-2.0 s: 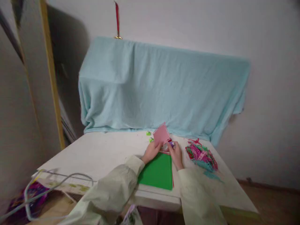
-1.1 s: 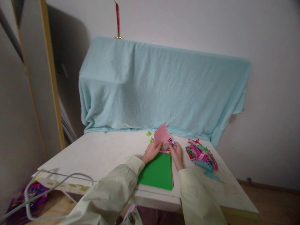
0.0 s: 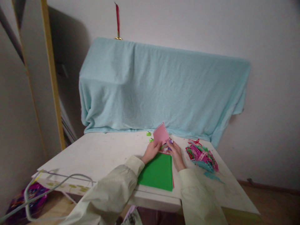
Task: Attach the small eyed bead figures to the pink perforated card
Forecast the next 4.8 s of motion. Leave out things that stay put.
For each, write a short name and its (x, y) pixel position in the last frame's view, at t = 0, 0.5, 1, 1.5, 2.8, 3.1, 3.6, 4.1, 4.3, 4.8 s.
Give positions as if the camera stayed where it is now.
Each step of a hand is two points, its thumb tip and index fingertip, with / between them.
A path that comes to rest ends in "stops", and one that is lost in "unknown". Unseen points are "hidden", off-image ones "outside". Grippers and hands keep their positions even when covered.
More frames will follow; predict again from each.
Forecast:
pink perforated card: (161, 134) (162, 134) (147, 130) (148, 130) (141, 130) (144, 129) stops
purple eyed bead figure: (171, 142) (172, 142) (167, 148) (167, 148) (166, 148) (166, 148) (166, 148) (171, 149) stops
left hand: (162, 142)/(160, 150) (162, 143)/(160, 151) (152, 136)/(154, 144) (153, 136)/(155, 144) (149, 135)/(150, 142) stops
right hand: (169, 142)/(167, 141) (170, 142)/(168, 141) (164, 148)/(165, 145) (165, 149)/(166, 145) (165, 150)/(165, 146) (165, 150)/(165, 145) (165, 150)/(165, 145) (159, 153)/(155, 147) (157, 156)/(153, 151) (157, 151)/(154, 148)

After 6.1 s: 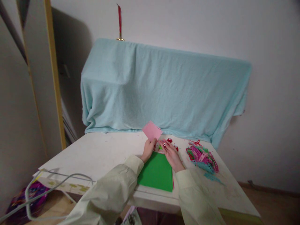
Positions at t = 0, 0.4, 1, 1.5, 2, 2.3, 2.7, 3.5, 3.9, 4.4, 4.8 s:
pink perforated card: (152, 132) (154, 131) (159, 132) (162, 135) (163, 134) (162, 134) (163, 134) (166, 138) stops
left hand: (156, 138)/(156, 146) (159, 139)/(158, 147) (161, 140)/(159, 148) (158, 142)/(161, 141) (158, 143)/(161, 140) (158, 142)/(161, 140) (158, 142)/(161, 141) (160, 146)/(163, 145) (162, 144)/(164, 144) stops

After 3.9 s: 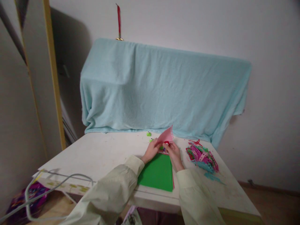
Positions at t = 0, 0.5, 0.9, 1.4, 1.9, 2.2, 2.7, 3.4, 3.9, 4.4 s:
pink perforated card: (166, 136) (166, 136) (166, 136) (167, 137) (168, 141) (169, 139) (168, 139) stops
left hand: (162, 144)/(164, 144) (162, 143)/(164, 145) (163, 143)/(164, 144) (164, 144)/(166, 144) (163, 145)/(163, 148) (164, 145)/(164, 148) (163, 145)/(164, 148) (163, 145)/(163, 150) (164, 145)/(162, 152) (164, 145)/(164, 149)

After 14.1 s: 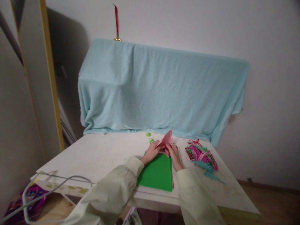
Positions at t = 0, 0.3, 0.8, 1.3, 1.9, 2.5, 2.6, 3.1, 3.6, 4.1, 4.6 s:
pink perforated card: (167, 139) (167, 139) (165, 136) (164, 136) (161, 136) (162, 135) (162, 134) (163, 135) (165, 134) stops
red eyed bead figure: (166, 148) (166, 147) (165, 146) (165, 145) (164, 144) (164, 144) (164, 144) (165, 144) (164, 143) (162, 143) (160, 143)

